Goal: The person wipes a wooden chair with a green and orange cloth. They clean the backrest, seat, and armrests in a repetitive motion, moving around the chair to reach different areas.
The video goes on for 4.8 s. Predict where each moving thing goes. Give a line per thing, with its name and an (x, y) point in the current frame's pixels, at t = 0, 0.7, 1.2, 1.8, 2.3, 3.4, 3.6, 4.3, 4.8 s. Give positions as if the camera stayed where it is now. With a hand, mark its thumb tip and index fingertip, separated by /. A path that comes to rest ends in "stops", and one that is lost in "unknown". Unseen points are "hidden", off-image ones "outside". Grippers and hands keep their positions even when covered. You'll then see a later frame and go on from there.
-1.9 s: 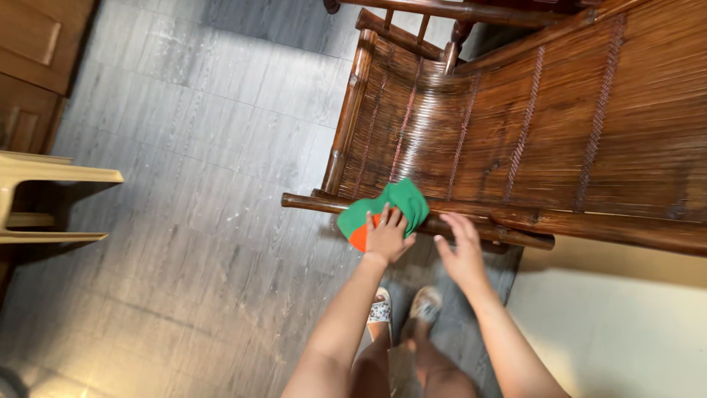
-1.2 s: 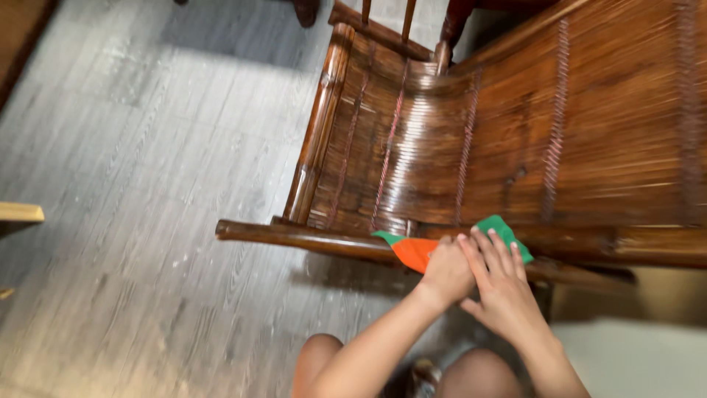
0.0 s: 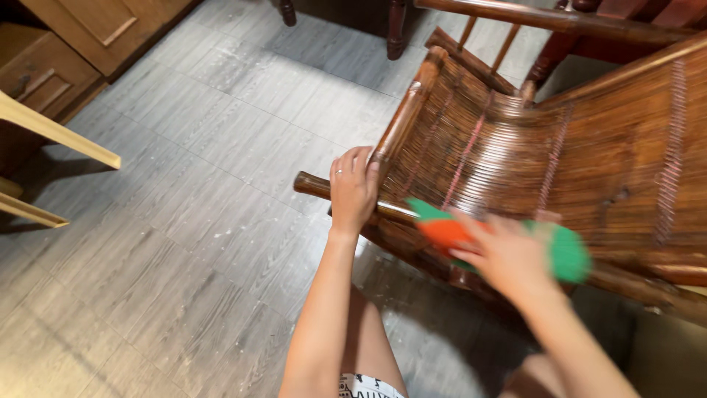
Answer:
green and orange cloth: (499, 241) (397, 210) (545, 249) (590, 275) (613, 295) (698, 341) outside (706, 335) outside
left hand: (378, 167)/(371, 150) (341, 154)/(356, 145) (352, 162)/(356, 154) (382, 170)/(386, 163) (590, 317)/(579, 273) (634, 338)/(653, 288) (624, 325)/(659, 290) (650, 340)/(687, 283) (648, 340)/(689, 303)
right hand: (460, 255)/(459, 208) (360, 218)/(358, 183) (497, 262)/(511, 220) (593, 290)/(583, 262) (576, 310)/(602, 283) (649, 322)/(689, 319) (671, 348)/(705, 323) (676, 325)/(692, 328) outside

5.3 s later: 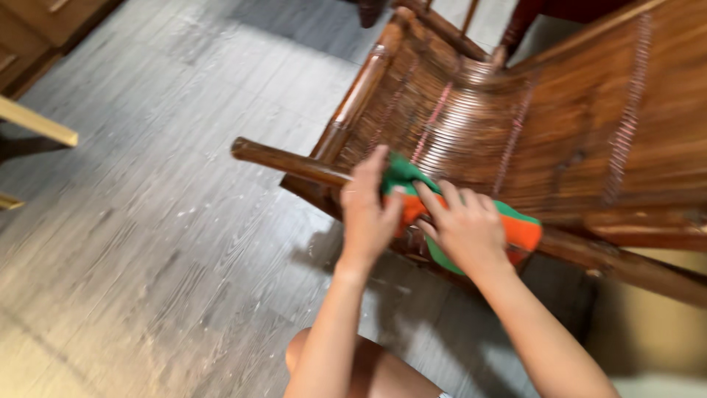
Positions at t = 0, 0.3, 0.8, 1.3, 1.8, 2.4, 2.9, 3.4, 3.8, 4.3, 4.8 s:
green and orange cloth: (453, 216) (340, 188) (275, 159) (339, 183) (332, 193) (384, 236) (373, 217) (430, 238) (416, 235) (337, 210) (328, 216)
left hand: (400, 190)/(385, 149) (331, 237)/(311, 232) (267, 175)/(291, 152) (322, 205)/(322, 196) (333, 199)/(330, 181) (378, 245)/(373, 222) (372, 226)/(367, 208) (422, 252)/(414, 228) (407, 266)/(399, 253) (328, 245)/(318, 233) (321, 261)/(316, 252)
right hand: (420, 226)/(423, 185) (307, 188)/(329, 164) (262, 160)/(258, 135) (328, 217)/(324, 204) (341, 198)/(346, 185) (391, 254)/(397, 241) (371, 234)/(376, 221) (421, 229)/(425, 219) (411, 249)/(414, 235) (328, 232)/(336, 206) (341, 231)/(323, 213)

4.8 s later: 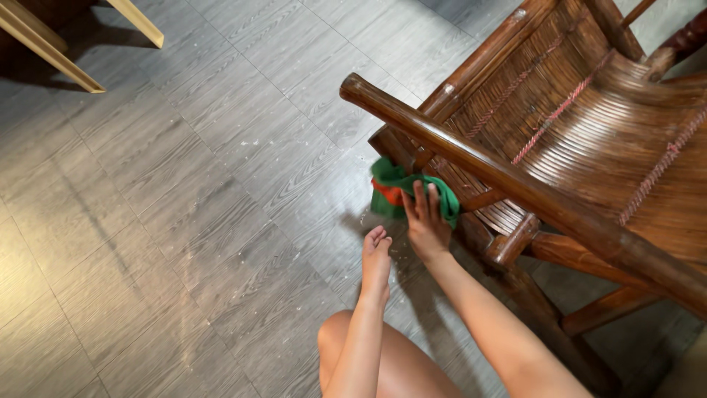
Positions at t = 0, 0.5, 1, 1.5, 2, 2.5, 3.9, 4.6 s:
green and orange cloth: (409, 193) (375, 131) (410, 224) (459, 221) (543, 293) (529, 285) (592, 260) (620, 311)
left hand: (387, 238)/(381, 226) (397, 230)/(384, 216) (381, 218)/(403, 213) (451, 216)/(459, 214) (527, 293)/(517, 280) (471, 275)/(468, 275) (567, 323)/(591, 309) outside
right hand: (416, 214)/(405, 190) (389, 144)/(392, 112) (410, 252)/(405, 228) (471, 258)/(474, 237) (549, 324)/(559, 308) (525, 281)/(540, 278) (574, 278)/(579, 270) (611, 295)/(637, 291)

